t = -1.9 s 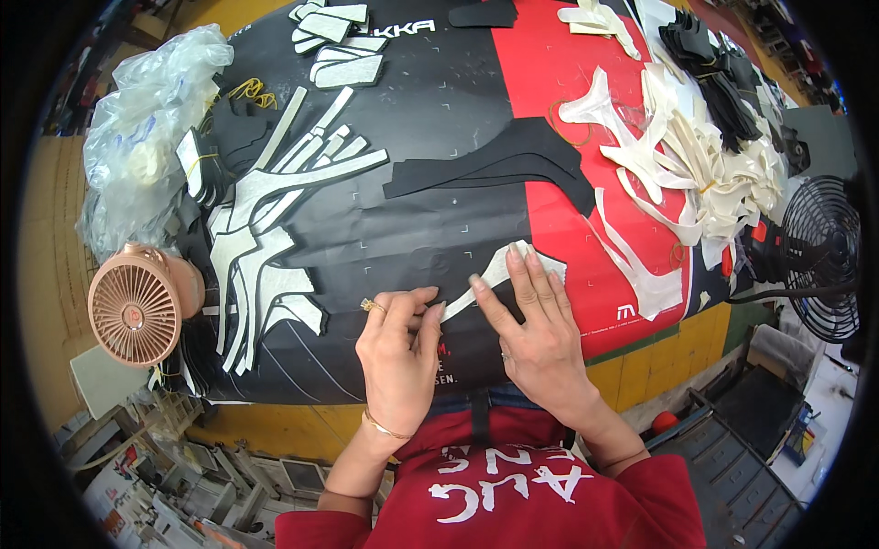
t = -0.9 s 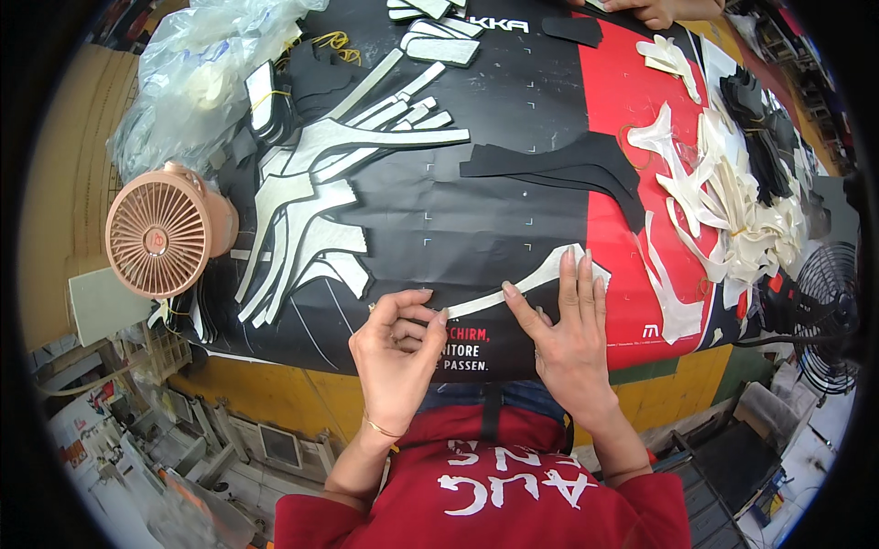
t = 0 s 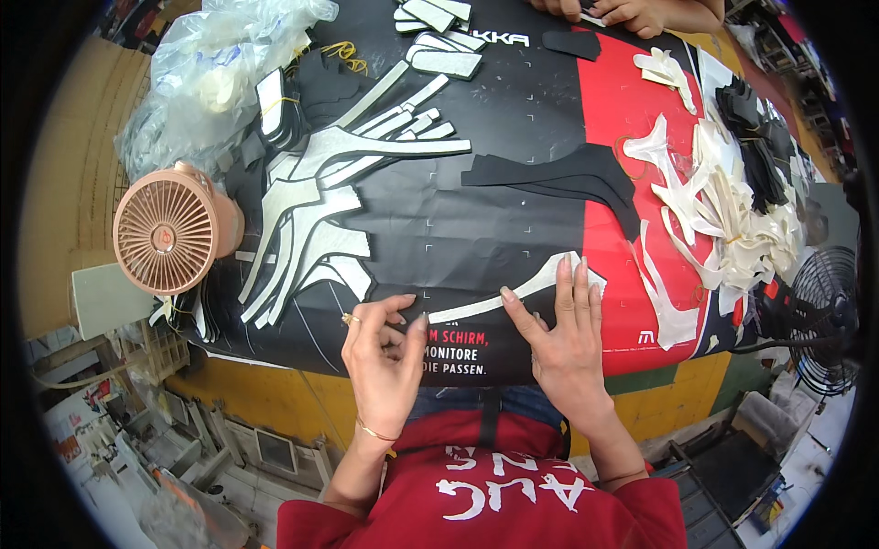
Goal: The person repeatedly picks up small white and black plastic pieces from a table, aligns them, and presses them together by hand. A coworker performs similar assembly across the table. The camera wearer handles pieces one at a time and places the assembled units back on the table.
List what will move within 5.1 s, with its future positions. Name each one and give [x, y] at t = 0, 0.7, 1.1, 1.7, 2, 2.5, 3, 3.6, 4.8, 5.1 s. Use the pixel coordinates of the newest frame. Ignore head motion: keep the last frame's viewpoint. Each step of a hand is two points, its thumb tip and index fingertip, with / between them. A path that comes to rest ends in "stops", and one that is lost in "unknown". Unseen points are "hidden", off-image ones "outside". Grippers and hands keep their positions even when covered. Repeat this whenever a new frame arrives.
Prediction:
white curved lining piece: [552, 270] [454, 301] hidden hidden hidden hidden hidden hidden hidden hidden
black curved piece: [541, 299] [430, 295] hidden hidden hidden hidden hidden hidden hidden hidden
black curved piece: [591, 161] [591, 161] [581, 160] [518, 311] [554, 274] [565, 292] stops
white curved lining piece: [673, 323] [673, 323] [673, 323] [673, 323] [673, 323] [659, 302] [645, 322] [673, 374] [595, 350] [567, 353]
left hand: [416, 322]/[408, 300] [423, 322]/[418, 311] [278, 247]/[253, 212] [471, 328]/[461, 284] [506, 332]/[523, 302] [591, 326]/[601, 300] [623, 306]/[619, 288] [614, 399]/[657, 377] [558, 356]/[591, 354] [542, 380]/[544, 317]
right hand: [539, 319]/[502, 288] [490, 328]/[495, 283] [587, 174]/[606, 149] [519, 359]/[526, 322] [608, 313]/[633, 295] [616, 326]/[623, 315] [628, 343]/[637, 338] [688, 341]/[692, 324] [601, 352]/[598, 313] [566, 353]/[586, 308]

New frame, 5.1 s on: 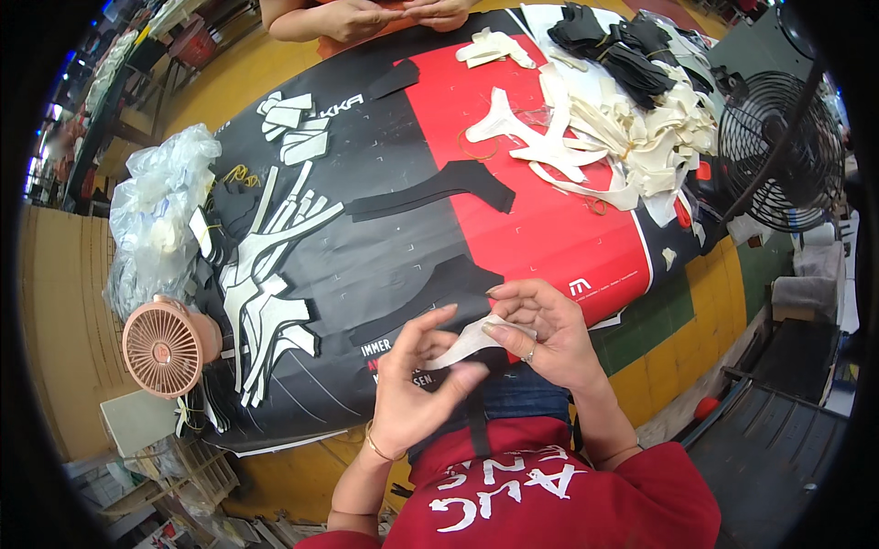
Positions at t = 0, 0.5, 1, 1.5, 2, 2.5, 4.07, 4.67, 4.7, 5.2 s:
white curved lining piece: [483, 334] [463, 272] [455, 277] [456, 275] [458, 274] [458, 276] [451, 275] stops
left hand: [478, 367]/[455, 312] [445, 291]/[434, 281] [436, 294]/[429, 290] [438, 297]/[438, 286] [440, 301]/[447, 279] [441, 301]/[447, 279] [408, 319]/[398, 305] [379, 353]/[378, 350] [380, 353]/[379, 351] [376, 351]/[372, 356]
right hand: [490, 334]/[490, 288] [483, 279]/[492, 250] [476, 287]/[486, 259] [476, 283]/[491, 253] [487, 286]/[509, 246] [501, 286]/[512, 260] [469, 332]/[422, 311] stops

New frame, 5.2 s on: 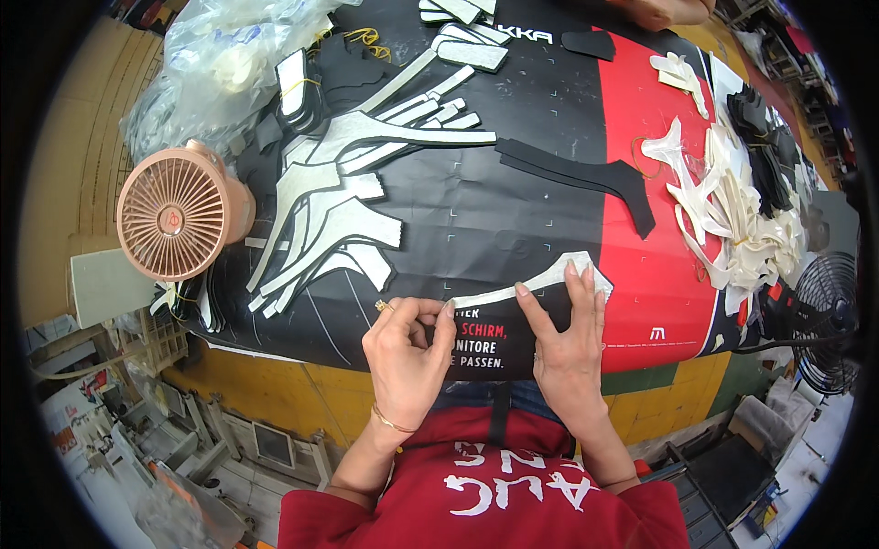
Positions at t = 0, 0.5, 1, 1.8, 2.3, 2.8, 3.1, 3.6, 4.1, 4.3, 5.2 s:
black curved piece: [552, 290] [552, 290] [552, 290] [559, 285] [456, 265] hidden hidden hidden hidden hidden hidden
white curved lining piece: [567, 266] [567, 266] [573, 267] [610, 270] hidden hidden hidden hidden hidden hidden hidden
black curved piece: [618, 176] [618, 176] [618, 176] [618, 176] [614, 175] [630, 208] [622, 282] [582, 263] [507, 278] stops
left hand: [447, 308]/[439, 312] [446, 308]/[438, 308] [436, 313]/[432, 298] [476, 307]/[478, 271] [414, 284]/[410, 274] [478, 289]/[488, 262] [559, 337]/[584, 283] [527, 316]/[548, 275] [698, 274]/[709, 251] [697, 269]/[703, 258] [691, 261]/[706, 263]
right hand: [543, 325]/[518, 287] [546, 327]/[518, 285] [449, 358]/[451, 301] [545, 319]/[585, 265] [599, 182]/[630, 160] [602, 195]/[615, 188] [636, 252]/[650, 240] [711, 272]/[723, 265] [709, 272]/[714, 273] [717, 282]/[725, 284] [725, 293]/[683, 291]

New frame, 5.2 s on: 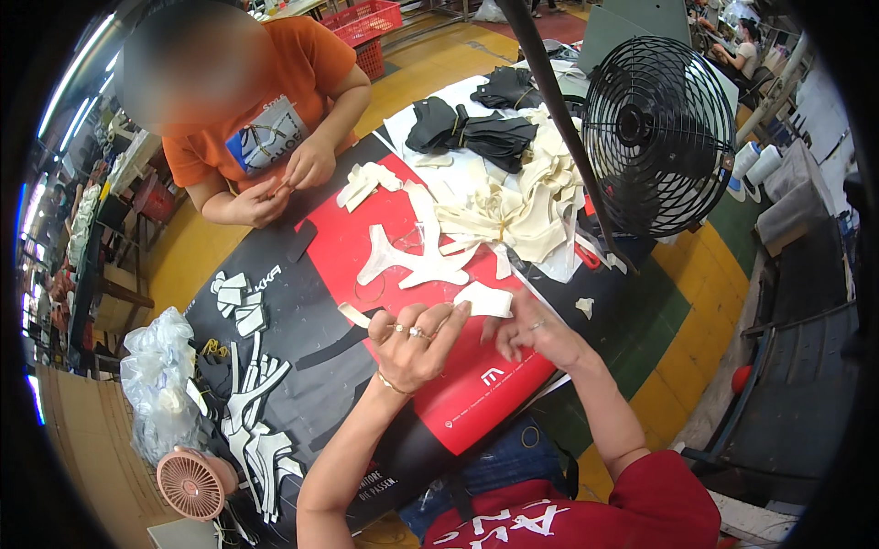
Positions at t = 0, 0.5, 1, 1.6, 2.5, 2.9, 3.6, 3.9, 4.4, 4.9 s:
white curved lining piece: [481, 299] [457, 316] [466, 313] [534, 328] [421, 357] [458, 308] [396, 429] [369, 407] [372, 390] [372, 389]
cream backing paper: hidden [451, 311] [415, 280] [422, 263] [389, 345] [396, 256] [378, 254] stops
left hand: [450, 312]/[459, 301] [422, 321]/[430, 315] [443, 368]/[397, 299] [423, 290]/[417, 290] [407, 390]/[419, 364] [399, 313]/[400, 281] [421, 447]/[429, 395] [371, 420]/[359, 396] [379, 406]/[374, 400] [379, 408]/[374, 399]
right hand: [516, 289]/[492, 322] [503, 309]/[499, 338] [486, 317]/[478, 315] [562, 314]/[540, 333] [440, 354]/[439, 311] [495, 307]/[499, 271] [454, 416]/[447, 417] [408, 410]/[405, 392] [409, 386]/[411, 382] [408, 389]/[410, 379]

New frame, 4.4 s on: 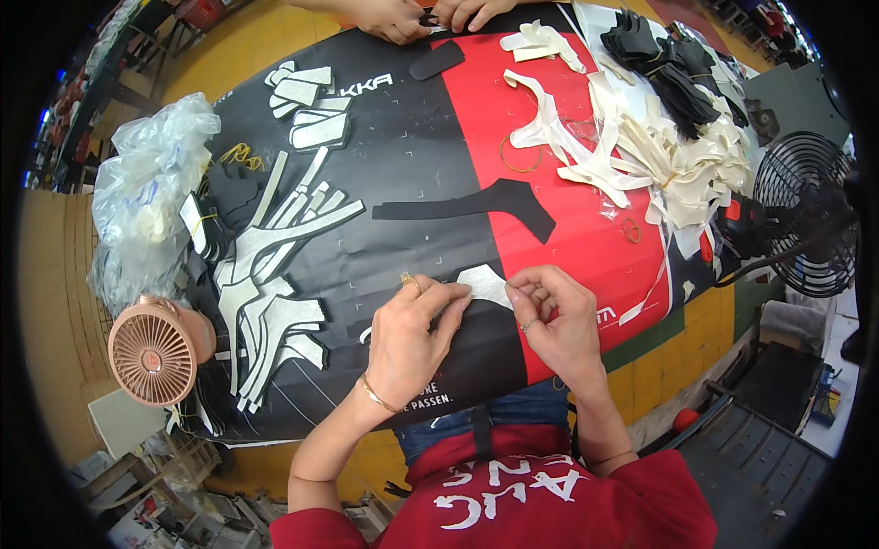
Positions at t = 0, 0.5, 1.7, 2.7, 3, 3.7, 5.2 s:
white curved lining piece: [482, 283] [480, 282] [480, 282] [475, 275] [476, 277] [484, 277] [507, 280]
left hand: [464, 301]/[461, 291] [459, 303]/[459, 290] [462, 300]/[463, 283] [417, 324]/[412, 297] [401, 325]/[398, 320] [404, 321]/[398, 315] [357, 345]/[346, 331]
right hand: [512, 291]/[515, 286] [507, 292]/[515, 282] [518, 292]/[541, 284] [460, 349]/[465, 283] [458, 351]/[456, 289] [419, 369]/[422, 306] [448, 367]/[447, 306]

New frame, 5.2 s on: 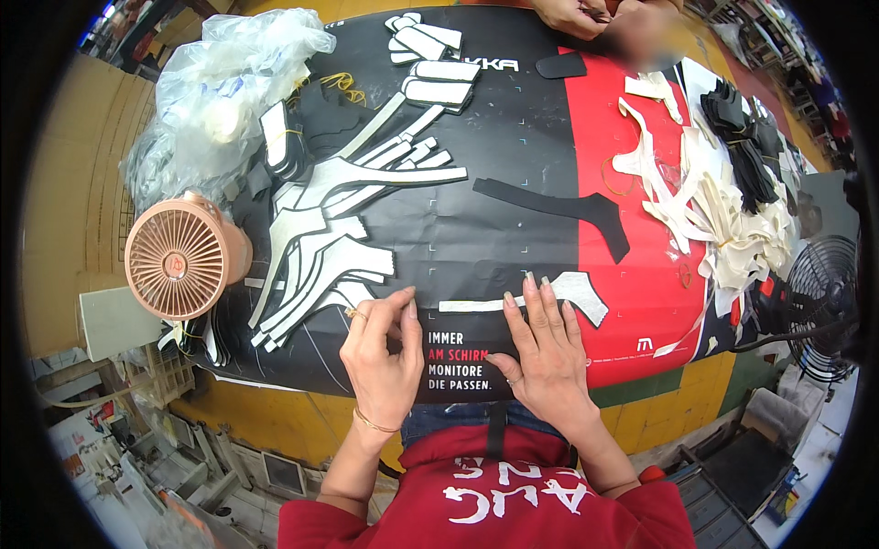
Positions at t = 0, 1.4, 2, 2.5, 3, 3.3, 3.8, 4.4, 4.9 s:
black curved piece: [570, 305] [614, 302] [580, 287] [583, 295] [583, 295] [583, 295] [583, 295] [584, 298] [523, 284]
white curved lining piece: [571, 287] [620, 279] [586, 277] [585, 274] [585, 278] [586, 278] [586, 280] [584, 279] [505, 262]
left hand: [412, 309]/[406, 292] [448, 313]/[439, 296] [464, 300]/[448, 291] [494, 320]/[473, 302] [471, 293]/[451, 298] [468, 285]/[446, 294] [471, 288]/[450, 295] [458, 301]/[450, 280] [425, 324]/[438, 307]
right hand: [490, 355]/[508, 296] [543, 325]/[549, 316] [540, 317]/[545, 304] [531, 330]/[519, 293] [528, 331]/[509, 292] [533, 333]/[505, 292] unknown

